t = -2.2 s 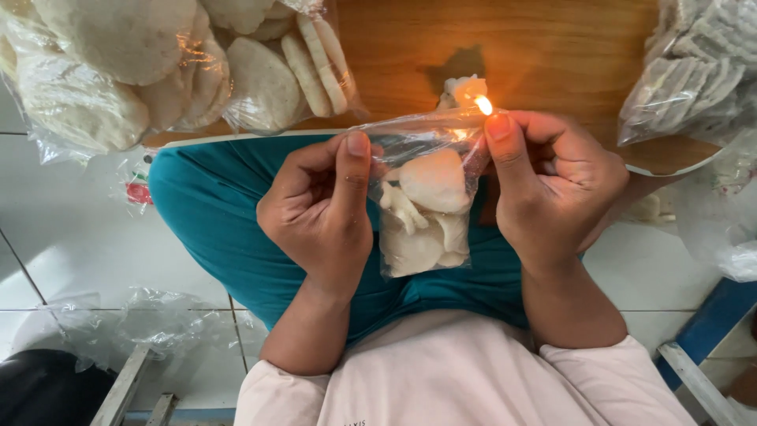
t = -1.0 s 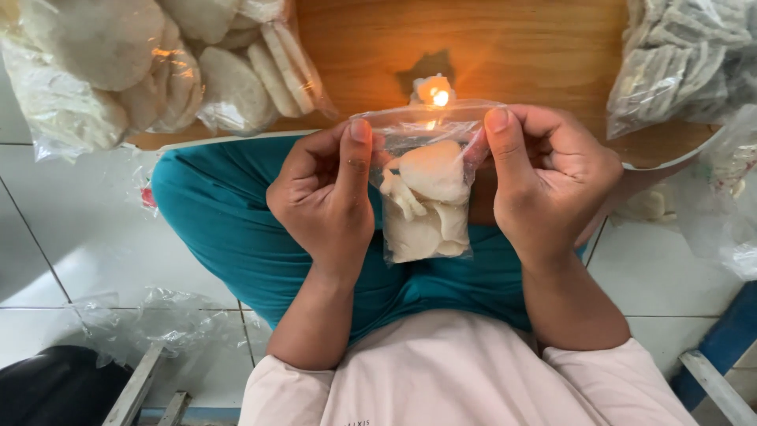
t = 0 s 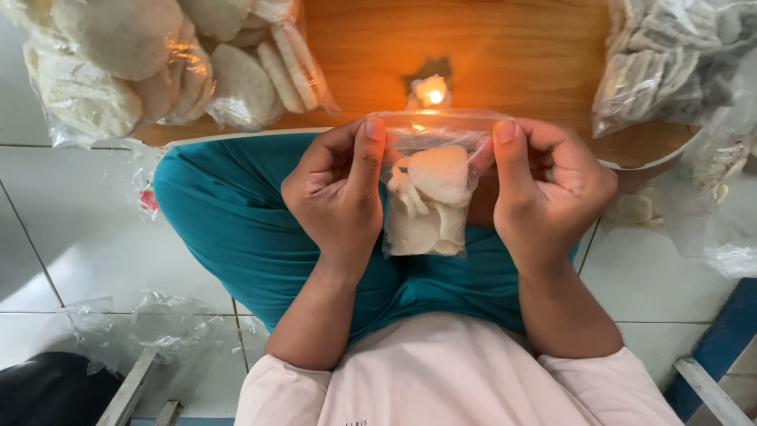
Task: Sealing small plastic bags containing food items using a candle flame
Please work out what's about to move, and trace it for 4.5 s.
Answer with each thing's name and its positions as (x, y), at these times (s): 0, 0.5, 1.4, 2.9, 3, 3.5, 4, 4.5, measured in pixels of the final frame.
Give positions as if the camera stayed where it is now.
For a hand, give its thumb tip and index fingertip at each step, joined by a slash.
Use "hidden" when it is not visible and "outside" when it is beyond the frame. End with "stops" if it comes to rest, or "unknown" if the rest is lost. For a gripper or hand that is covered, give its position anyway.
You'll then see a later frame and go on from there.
small clear bag of white crackers: (428, 192) (463, 200) (393, 187) (405, 182) (393, 188) (353, 228) (402, 392) outside
left hand: (373, 132)/(373, 128) (441, 128)/(437, 124) (325, 135)/(325, 133) (333, 135)/(333, 134) (317, 142)/(320, 144) (273, 209)/(271, 200) (448, 296)/(457, 298) (475, 368)/(497, 340)
right hand: (505, 128)/(501, 134) (557, 160)/(553, 167) (460, 116)/(463, 123) (471, 112)/(474, 122) (454, 116)/(457, 123) (424, 213)/(424, 215) (462, 372)/(472, 351) outside

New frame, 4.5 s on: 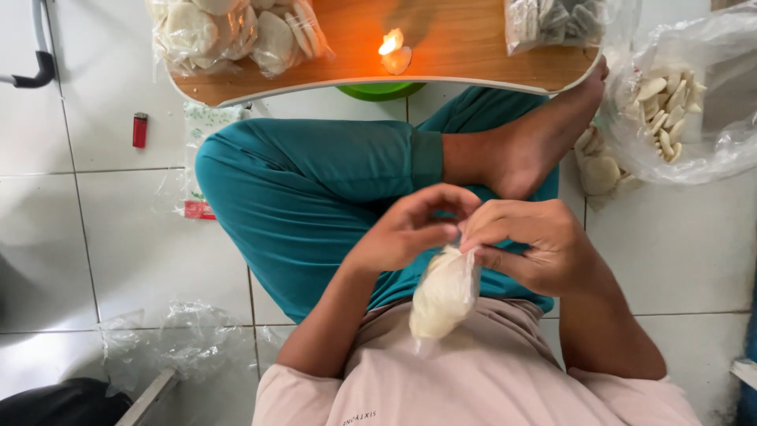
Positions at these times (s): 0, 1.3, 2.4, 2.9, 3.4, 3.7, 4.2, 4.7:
small clear bag of white crackers: (445, 293) (432, 214) outside outside outside stops
small clear bag of white cracker pieces: hidden hidden hidden hidden hidden outside outside (422, 140)
left hand: (460, 234)/(474, 203) (400, 183)/(429, 187) (423, 147)/(437, 139) (419, 135)/(433, 130) (417, 126)/(429, 120) (417, 128)/(429, 122) (398, 115)/(414, 105) (381, 119)/(405, 94)
right hand: (471, 252)/(467, 254) (458, 221)/(463, 162) outside outside unknown

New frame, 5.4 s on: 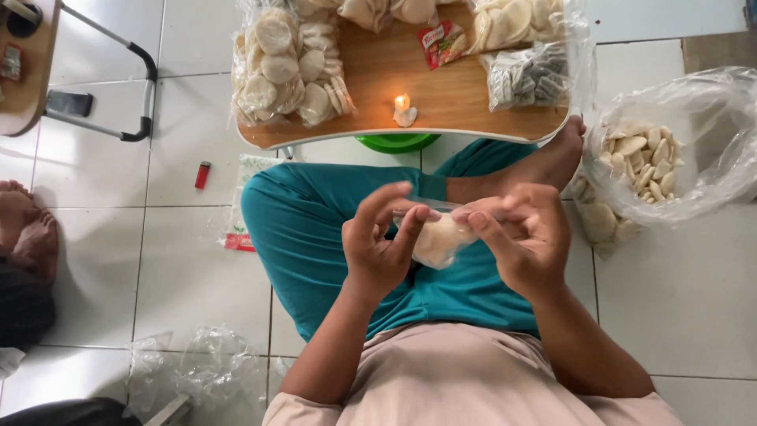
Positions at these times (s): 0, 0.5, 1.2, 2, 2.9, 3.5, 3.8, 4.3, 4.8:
small clear bag of white cracker pieces: (438, 235) (453, 249) (451, 250) (441, 198) (413, 160) (407, 172) (407, 171) (409, 174) (416, 188)
left hand: (423, 210)/(414, 186) (445, 251)/(448, 235) (433, 250)/(432, 237) (416, 192)/(413, 189) (383, 140)/(385, 139) (384, 158)/(385, 159) (384, 157)/(383, 159) (385, 157)/(385, 160) (390, 162)/(393, 163)
right hand: (472, 217)/(491, 207) (477, 244)/(478, 233) (489, 243)/(490, 238) (483, 174)/(480, 182) (442, 116)/(437, 126) (423, 85)/(409, 87) (423, 85)/(410, 86) (436, 88)/(428, 79) (436, 145)/(445, 124)

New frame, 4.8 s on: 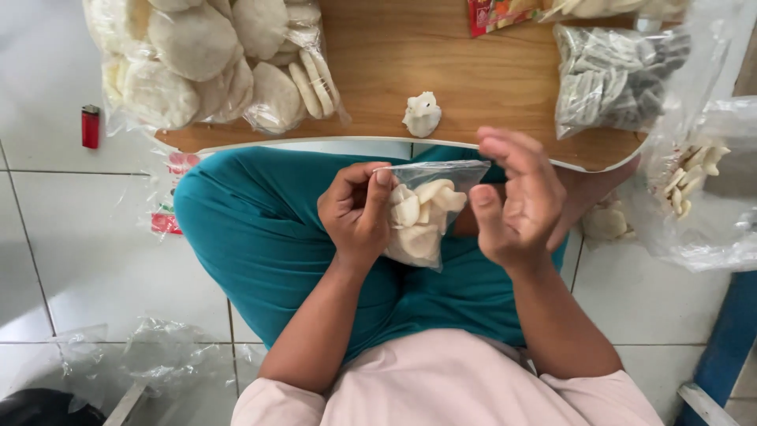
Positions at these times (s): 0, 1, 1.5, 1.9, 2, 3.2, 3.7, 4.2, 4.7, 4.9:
small clear bag of white cracker pieces: (421, 217) (415, 200) (419, 200) (418, 201) (418, 201) (405, 202) (398, 203) (402, 201) (410, 206) (406, 209)
left hand: (383, 169)/(386, 165) (375, 155)/(376, 155) (377, 155)/(377, 153) (377, 156)/(378, 154) (376, 156)/(378, 155) (363, 152)/(363, 149) stops
right hand: (476, 190)/(487, 133) (539, 26)/(425, 24) (547, 31)/(425, 31) (555, 32)/(431, 32) (557, 31)/(431, 31) (588, 4)/(456, 17) (571, 9)/(450, 23) (538, 21)/(439, 29) (687, 129)/(743, 98) (678, 107)/(678, 105)

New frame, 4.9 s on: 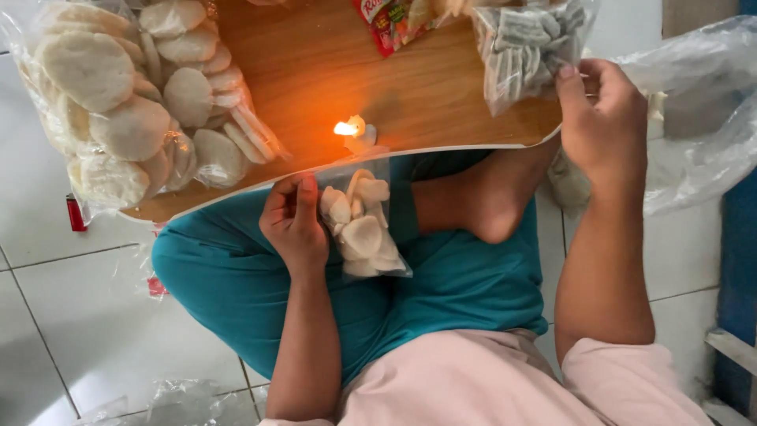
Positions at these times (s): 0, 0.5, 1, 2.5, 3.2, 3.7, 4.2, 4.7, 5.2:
left hand: (307, 182)/(308, 179) (304, 180)/(307, 176) (304, 179)/(306, 173) (298, 181)/(301, 174) (299, 175)/(301, 169) (300, 172)/(303, 165) (297, 176)/(303, 170) (294, 177)/(296, 167) (293, 180)/(295, 172)
right hand: (568, 75)/(573, 71) (589, 40)/(552, 69) (578, 43)/(540, 46) (601, 29)/(561, 54) (610, 49)/(558, 48) (606, 42)/(555, 51) (592, 47)/(552, 41) (593, 46)/(549, 34) (593, 50)/(529, 44)

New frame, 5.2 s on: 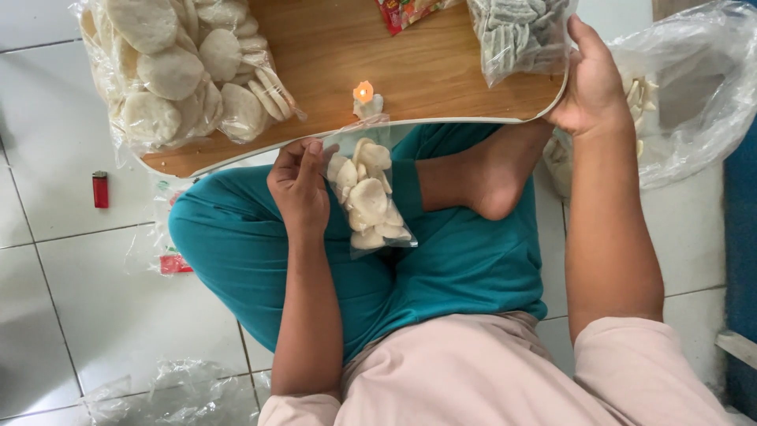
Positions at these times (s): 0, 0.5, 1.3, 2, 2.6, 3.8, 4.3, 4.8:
right hand: (578, 21)/(522, 25) (579, 53)/(538, 40) (537, 89)/(528, 84) (536, 80)/(525, 78) (541, 75)/(532, 71) (538, 76)/(527, 74) (531, 77)/(522, 74) (527, 82)/(522, 76)

